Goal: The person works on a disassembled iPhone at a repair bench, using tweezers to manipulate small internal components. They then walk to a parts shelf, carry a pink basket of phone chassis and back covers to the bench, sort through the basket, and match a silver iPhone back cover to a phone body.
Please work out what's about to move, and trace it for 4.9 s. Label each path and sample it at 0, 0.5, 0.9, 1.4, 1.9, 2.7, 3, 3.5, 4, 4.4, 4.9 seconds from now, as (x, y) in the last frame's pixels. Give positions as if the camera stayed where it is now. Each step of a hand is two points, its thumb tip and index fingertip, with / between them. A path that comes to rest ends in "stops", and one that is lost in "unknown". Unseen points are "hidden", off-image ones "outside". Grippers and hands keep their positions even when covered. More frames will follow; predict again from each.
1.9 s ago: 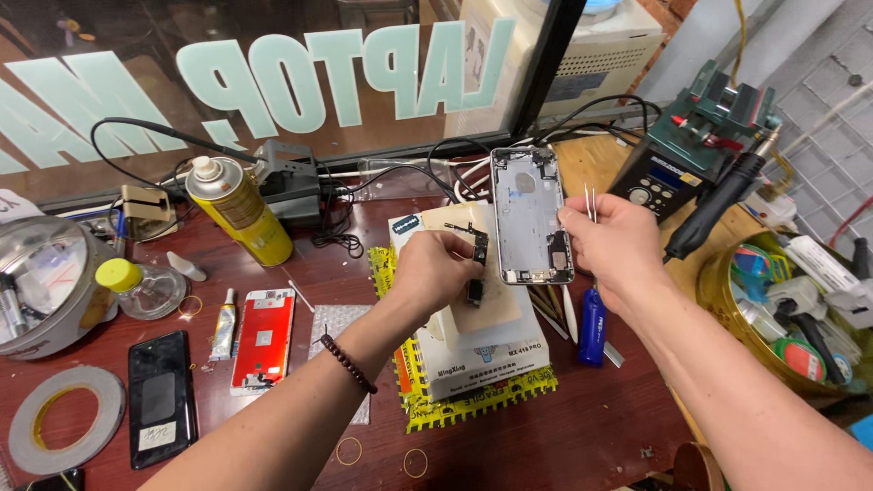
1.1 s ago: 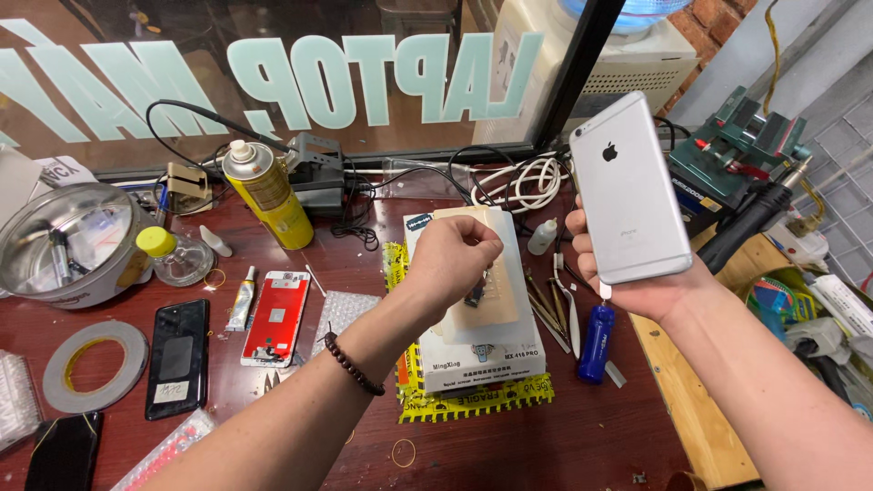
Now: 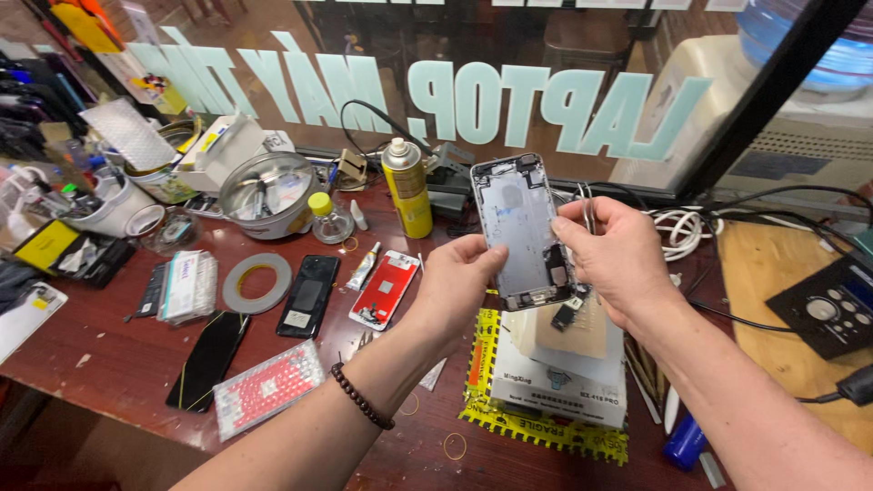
silver iPhone housing with bare grey interior: (521, 232) (397, 276) (428, 254) (422, 260) (422, 260) hidden hidden hidden hidden hidden hidden
metal tweezers: (588, 211) (413, 220) (375, 228) (380, 312) (283, 291) hidden hidden hidden hidden hidden hidden
left hand: (504, 247)/(516, 254) (368, 269)/(375, 274) (400, 240)/(400, 245) (370, 247)/(369, 252) (201, 153)/(228, 171) outside outside outside unknown
right hand: (553, 222)/(557, 220) (428, 239)/(428, 237) (390, 242)/(394, 246) (387, 309)/(402, 309) (225, 148)/(209, 174) outside outside outside unknown

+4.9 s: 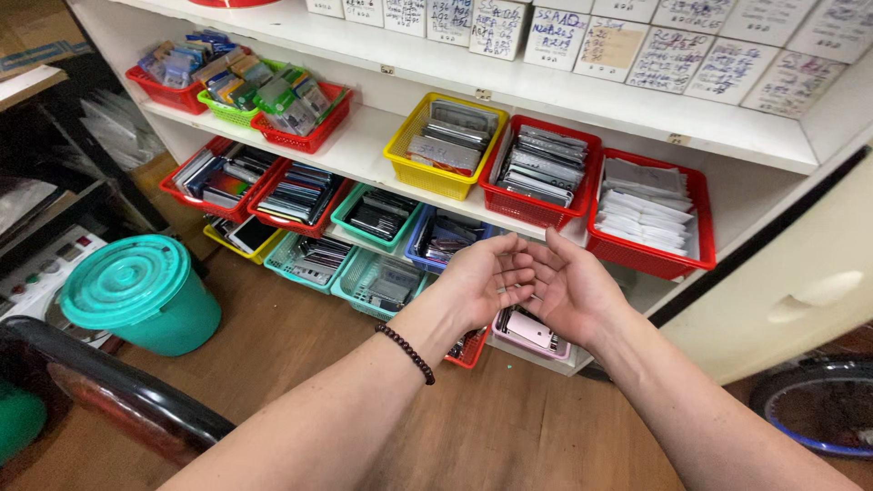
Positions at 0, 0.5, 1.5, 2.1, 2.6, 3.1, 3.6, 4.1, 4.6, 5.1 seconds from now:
left hand: (510, 239)/(518, 251) (482, 174)/(490, 182) (480, 193)/(484, 199) (492, 190)/(496, 195) (494, 197)/(498, 204) (514, 183)/(519, 194) (409, 228)/(413, 228) (351, 261)/(356, 258) (390, 263)/(395, 261) (493, 200)/(499, 211)
right hand: (550, 231)/(514, 246) (508, 161)/(485, 174) (482, 186)/(472, 196) (511, 197)/(513, 201) (540, 221)/(544, 202) (543, 210)/(541, 206) (506, 207)/(506, 204) (464, 212)/(460, 225) (514, 212)/(515, 217) (538, 219)/(540, 211)

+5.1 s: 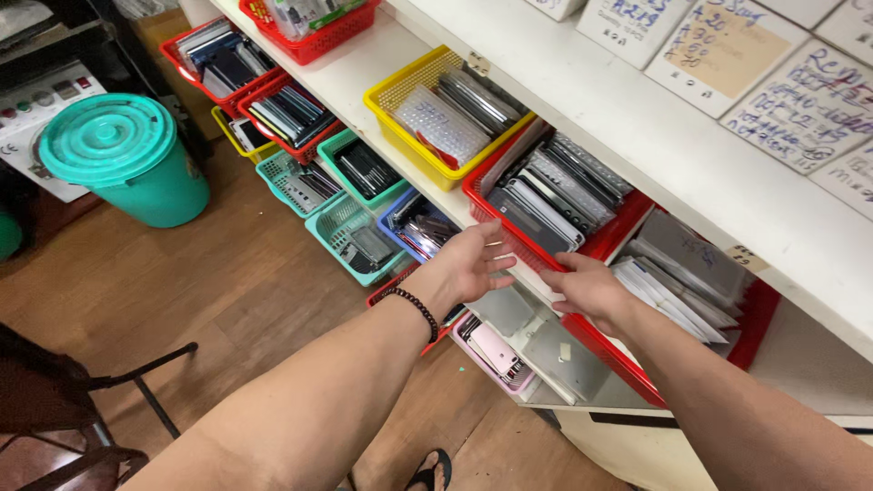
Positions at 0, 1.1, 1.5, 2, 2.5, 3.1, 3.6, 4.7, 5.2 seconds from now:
pink plastic basket of phone housings: (494, 353) (494, 353) (474, 361) (461, 369) (413, 432) (261, 410) outside hidden hidden
left hand: (497, 224)/(505, 235) (454, 359)/(459, 362) (466, 363)/(465, 368) (466, 384)/(462, 384) (380, 451)/(379, 444) outside/(179, 488) outside unknown
right hand: (543, 273)/(557, 256) (528, 386)/(514, 384) (498, 386)/(490, 383) (493, 399)/(484, 396) (461, 386)/(447, 382) (371, 383)/(384, 375) (94, 274)/(97, 253) outside outside

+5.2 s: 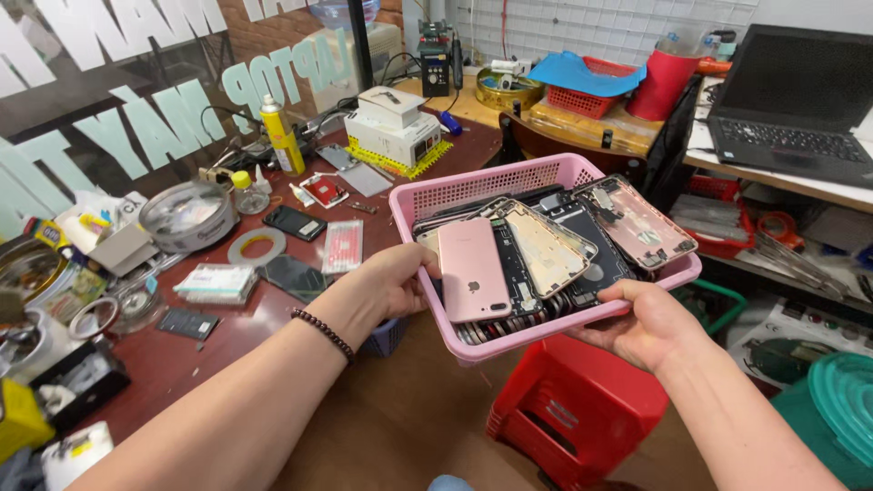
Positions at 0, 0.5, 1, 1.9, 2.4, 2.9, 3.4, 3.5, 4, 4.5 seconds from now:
pink plastic basket of phone housings: (543, 252) (553, 134) (568, 65) (601, 54) (597, 45) (592, 26) stops
silver dual-camera iPhone back cover: hidden hidden hidden hidden hidden (577, 12) (579, 9) (581, 8) outside outside
gold iPhone back cover: (548, 248) (548, 248) (548, 248) (548, 248) (595, 58) (575, 39) (582, 25) stops
pale pink iPhone back cover: hidden hidden hidden hidden hidden (587, 46) hidden hidden hidden (597, 68)
left hand: (437, 271)/(435, 261) (484, 158)/(485, 154) (513, 93)/(516, 93) (544, 81)/(542, 84) (538, 65)/(525, 58) (570, 52)/(562, 44) (564, 36)/(565, 38) (560, 32)/(561, 38) (567, 41)/(567, 44) (545, 22)/(549, 21)
right hand: (603, 291)/(588, 279) (588, 178)/(580, 176) (603, 99)/(599, 101) (626, 82)/(620, 95) (600, 70)/(612, 68) (573, 63)/(576, 52) (588, 62)/(594, 57) (596, 58)/(596, 54) (613, 28)/(612, 30) (622, 32)/(628, 31)

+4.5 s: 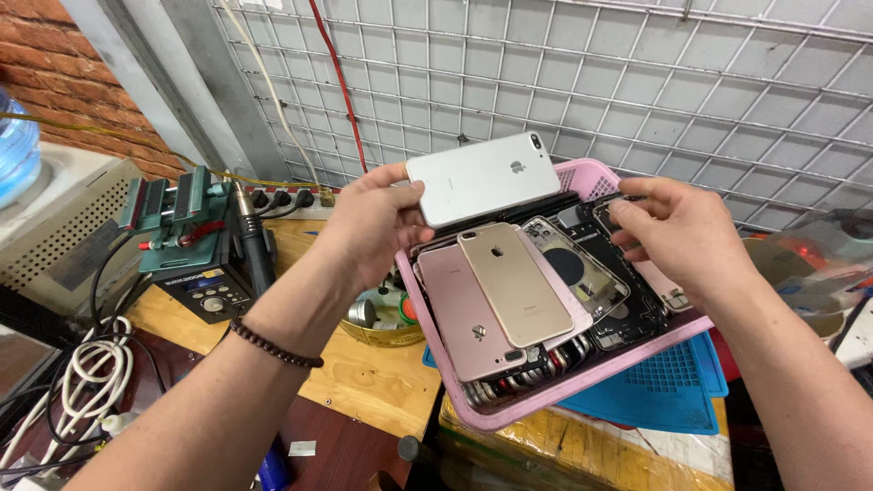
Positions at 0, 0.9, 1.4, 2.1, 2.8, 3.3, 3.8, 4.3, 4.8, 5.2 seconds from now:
silver dual-camera iPhone back cover: (482, 179) (497, 278) (501, 311) stops
silver iPhone housing with sticker residue and black adhesive strips: hidden hidden hidden hidden hidden hidden (562, 165) (580, 153) (564, 211) (551, 215)
pale pink iPhone back cover: (559, 280) (559, 280) (559, 280) (549, 284) (585, 295) stops
white phone chassis with round black coil: (576, 267) (576, 267) (563, 264) (545, 250) (568, 278) (568, 278) (568, 278) (568, 278) hidden hidden
rose gold open phone chassis: (652, 266) (652, 266) (652, 266) (652, 266) (633, 249) (641, 247) (626, 239) hidden hidden hidden
left hand: (417, 185)/(426, 177) (479, 201)/(470, 206) (514, 259)/(499, 214) (488, 251)/(479, 226) (566, 225)/(559, 217) (572, 222)/(564, 227) (517, 143)/(516, 141) (494, 194)/(503, 193) (512, 195)/(531, 192) (499, 191)/(523, 190)
right hand: (612, 210)/(616, 183) (493, 316)/(533, 252) (586, 272)/(596, 248) (536, 268)/(561, 254) (624, 272)/(668, 211) (627, 277)/(683, 217) (622, 258)/(666, 220) (595, 180)/(584, 180) (589, 200)/(573, 194) (585, 205)/(565, 201)

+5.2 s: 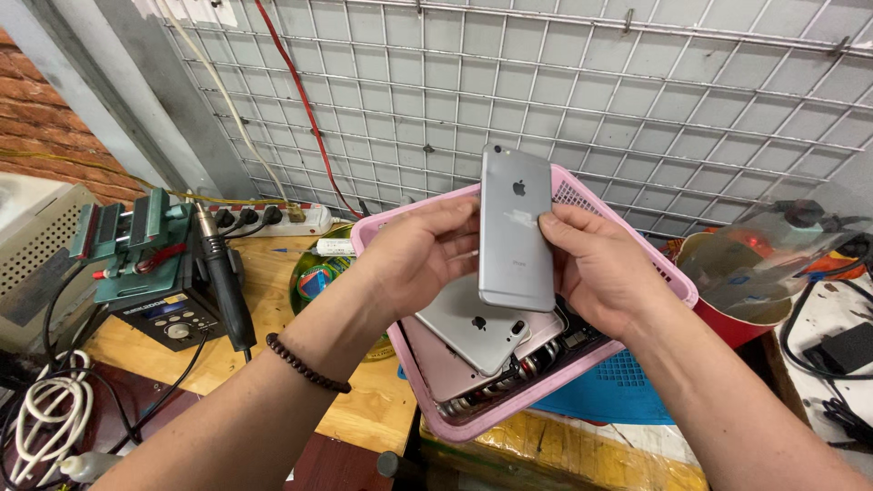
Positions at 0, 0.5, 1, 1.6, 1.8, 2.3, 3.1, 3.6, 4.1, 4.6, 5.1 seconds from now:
silver iPhone housing with sticker residue and black adhesive strips: (516, 228) (508, 239) (518, 249) (513, 273) (507, 273) (498, 278) (503, 283) (505, 285) (502, 277) (517, 257) (520, 251)
left hand: (464, 206)/(488, 204) (457, 201)/(479, 197) (464, 203)/(467, 158) (476, 220)/(485, 203) (477, 219)/(490, 204) (475, 224)/(481, 225) (484, 233)/(477, 220) (490, 232)/(489, 227) (487, 227)/(483, 220) (458, 180)/(494, 210) (483, 230)/(495, 229)
right hand: (547, 216)/(528, 213) (540, 222)/(523, 215) (517, 246)/(482, 251) (525, 254)/(508, 252) (521, 259)/(504, 257) (513, 264)/(494, 260) (508, 269)/(496, 267) (508, 269)/(498, 272) (505, 262)/(502, 267) (537, 246)/(522, 246) (537, 240)/(519, 239)

